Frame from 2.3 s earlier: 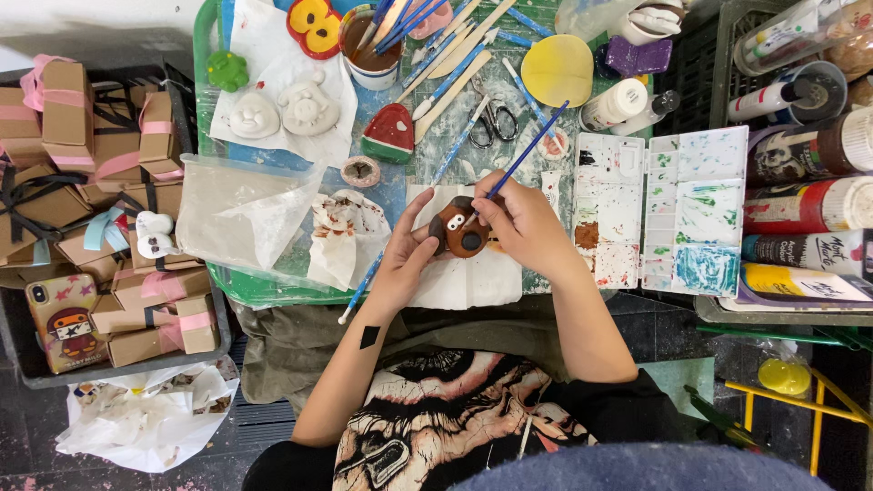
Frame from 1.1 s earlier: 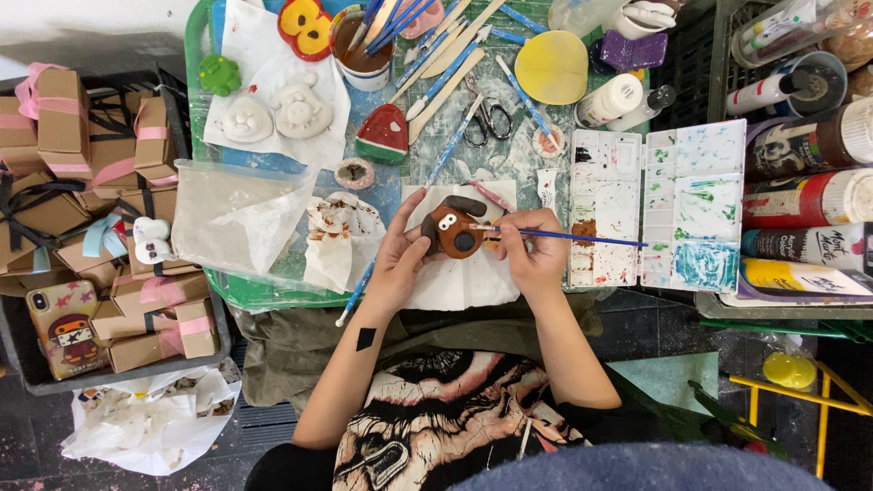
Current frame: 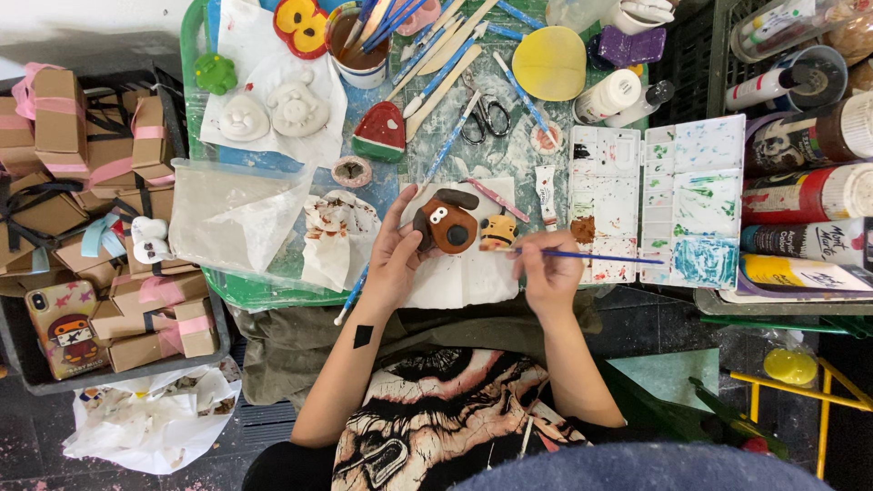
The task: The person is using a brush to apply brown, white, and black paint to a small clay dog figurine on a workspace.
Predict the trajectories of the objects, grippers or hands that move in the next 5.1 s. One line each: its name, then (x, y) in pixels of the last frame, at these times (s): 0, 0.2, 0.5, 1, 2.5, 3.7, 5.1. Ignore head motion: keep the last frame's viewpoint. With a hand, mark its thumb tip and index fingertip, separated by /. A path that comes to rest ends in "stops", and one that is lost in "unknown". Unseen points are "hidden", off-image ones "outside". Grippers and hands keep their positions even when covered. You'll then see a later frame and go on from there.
dark blue paintbrush: (580, 255) (546, 265) (575, 258) (536, 285) (507, 306) (525, 303) (587, 269)
right hand: (529, 245)/(532, 246) (501, 257)/(506, 255) (527, 245)/(532, 242) (489, 268)/(497, 267) (462, 266)/(478, 275) (490, 275)/(501, 276) (549, 243)/(551, 249)

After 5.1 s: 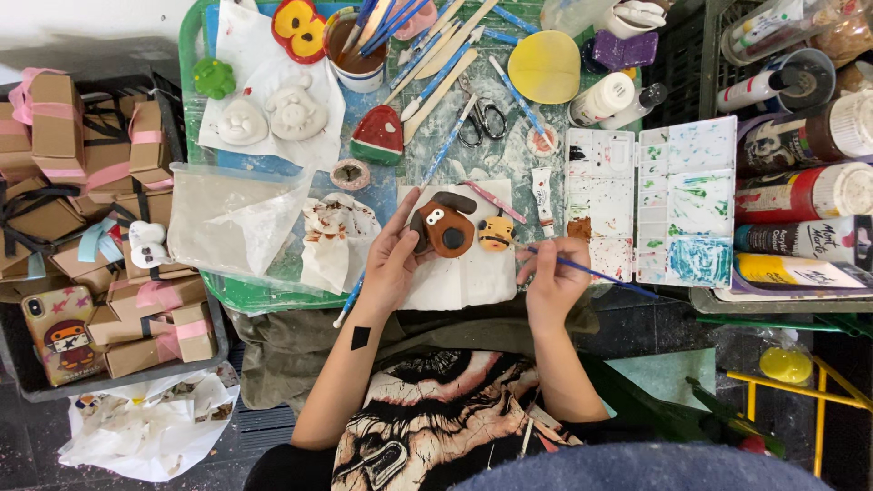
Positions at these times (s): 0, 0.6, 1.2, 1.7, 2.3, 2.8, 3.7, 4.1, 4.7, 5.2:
brown clay dog figurine: (445, 226) (445, 231) (452, 230) (449, 228) (452, 224) (416, 228) (388, 249) stops
dark blue paintbrush: (587, 270) (565, 278) (551, 274) (570, 275) (519, 303) (568, 234) (467, 23) (406, 9) hidden hidden
left hand: (413, 232)/(414, 193) (415, 235)/(415, 194) (421, 239)/(422, 198) (422, 238)/(421, 195) (428, 241)/(419, 191) (387, 245)/(371, 197) (361, 265)/(343, 222) stops
right hand: (549, 244)/(550, 250) (524, 255)/(527, 254) (523, 250)/(519, 247) (532, 244)/(536, 244) (473, 269)/(489, 271) (538, 233)/(529, 250) (432, 24)/(438, 23) (362, 51)/(380, 49) outside outside

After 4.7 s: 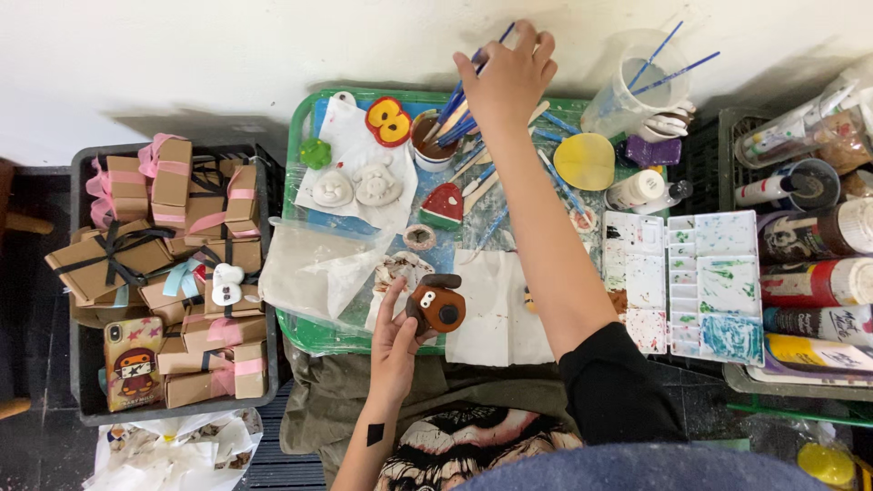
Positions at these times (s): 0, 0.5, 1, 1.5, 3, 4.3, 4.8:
brown clay dog figurine: (438, 306) (437, 306) (443, 306) (433, 315) (430, 344) (502, 318) (504, 315)
light blue fine paintbrush: hidden hidden (481, 112) (546, 177) (553, 276) (711, 324) (597, 332)
left hand: (413, 318)/(399, 280) (413, 318)/(401, 279) (418, 318)/(407, 279) (409, 328)/(397, 287) (405, 356)/(387, 305) (474, 324)/(483, 302) (479, 330)/(484, 303)
right hand: (464, 58)/(484, 61) (500, 28)/(508, 44) (500, 72)/(511, 86) (593, 154)/(571, 156) (549, 266)/(549, 267) (701, 314)/(694, 315) (572, 326)/(574, 324)

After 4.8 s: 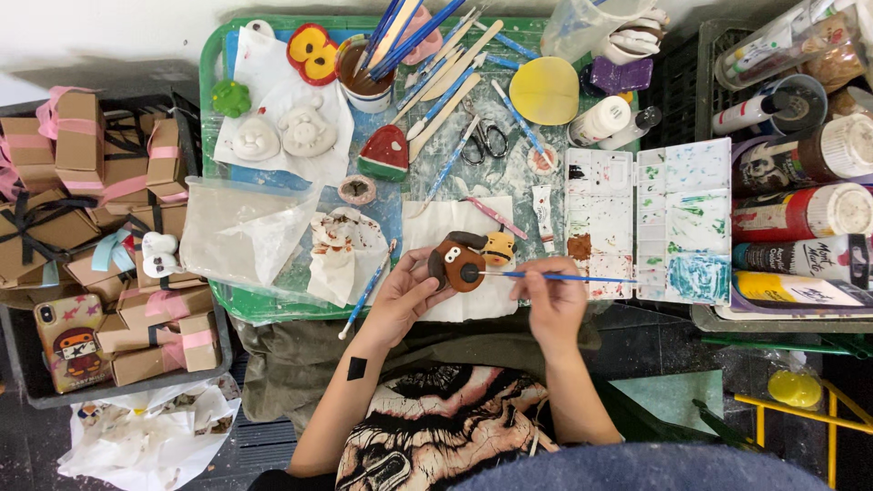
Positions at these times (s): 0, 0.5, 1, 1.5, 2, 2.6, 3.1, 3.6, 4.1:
light blue fine paintbrush: (557, 276) (533, 264) (503, 240) (491, 233) (476, 233) (490, 218) (505, 204) (500, 197) (504, 194)
right hand: (531, 270)/(534, 269) (504, 261)/(500, 263) (471, 247)/(476, 245) (460, 243)/(464, 245) (447, 241)/(452, 243) (460, 227)/(464, 231) (476, 214)/(474, 223) (473, 211)/(471, 221) (475, 204)/(471, 213)

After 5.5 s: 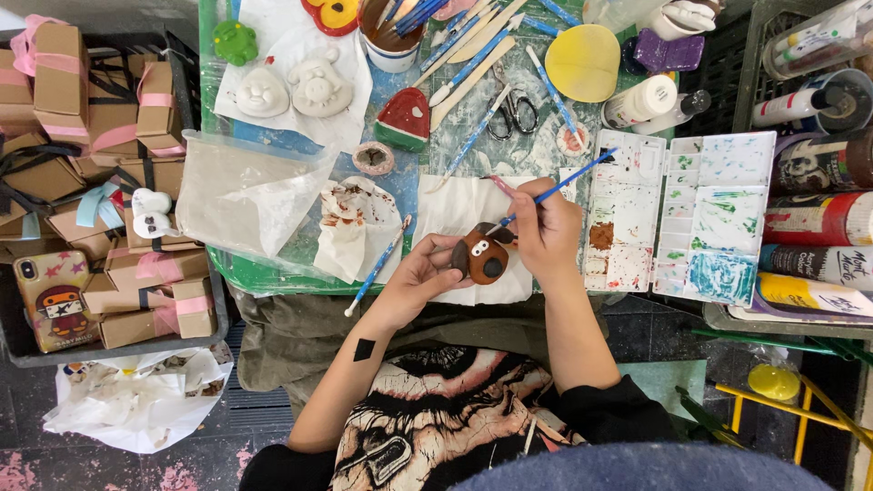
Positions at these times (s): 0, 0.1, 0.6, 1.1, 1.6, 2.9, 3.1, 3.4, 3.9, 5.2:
light blue fine paintbrush: (550, 192) (551, 195) (548, 195) (545, 195) (563, 201) (677, 257) (680, 265) (670, 275) (677, 278) (533, 304)
right hand: (520, 192)/(516, 202) (521, 194)/(515, 205) (520, 196)/(514, 207) (514, 198)/(511, 207) (535, 199)/(526, 206) (650, 235)/(652, 239) (650, 246)/(655, 251) (648, 250)/(651, 256) (647, 252)/(651, 260) (495, 279)/(506, 276)

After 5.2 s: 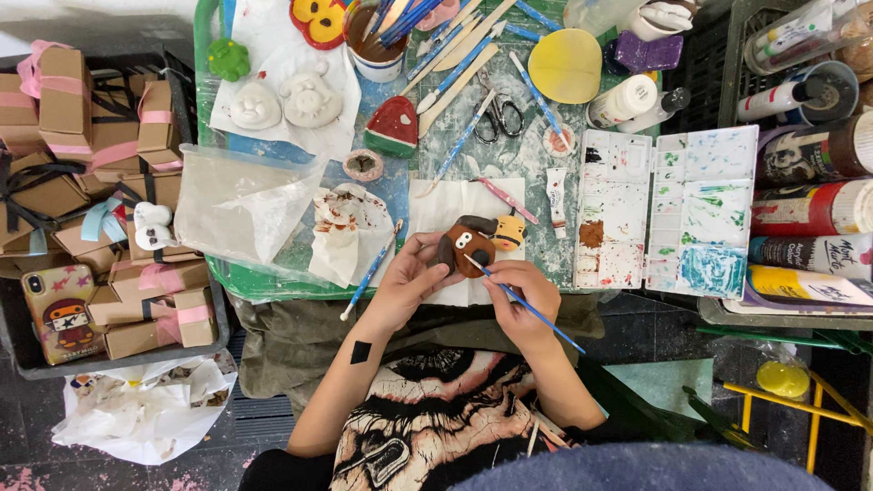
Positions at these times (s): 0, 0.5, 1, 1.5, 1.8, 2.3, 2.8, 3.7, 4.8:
light blue fine paintbrush: (524, 303) (537, 301) (521, 315) (512, 316) (513, 314) (518, 313) (515, 316) (517, 318) (524, 322)
right hand: (487, 279)/(496, 276) (498, 275)/(508, 274) (484, 280)/(500, 285) (479, 280)/(496, 289) (478, 279)/(496, 287) (483, 277)/(502, 285) (479, 280)/(498, 289) (482, 282)/(500, 289) (487, 289)/(502, 296)

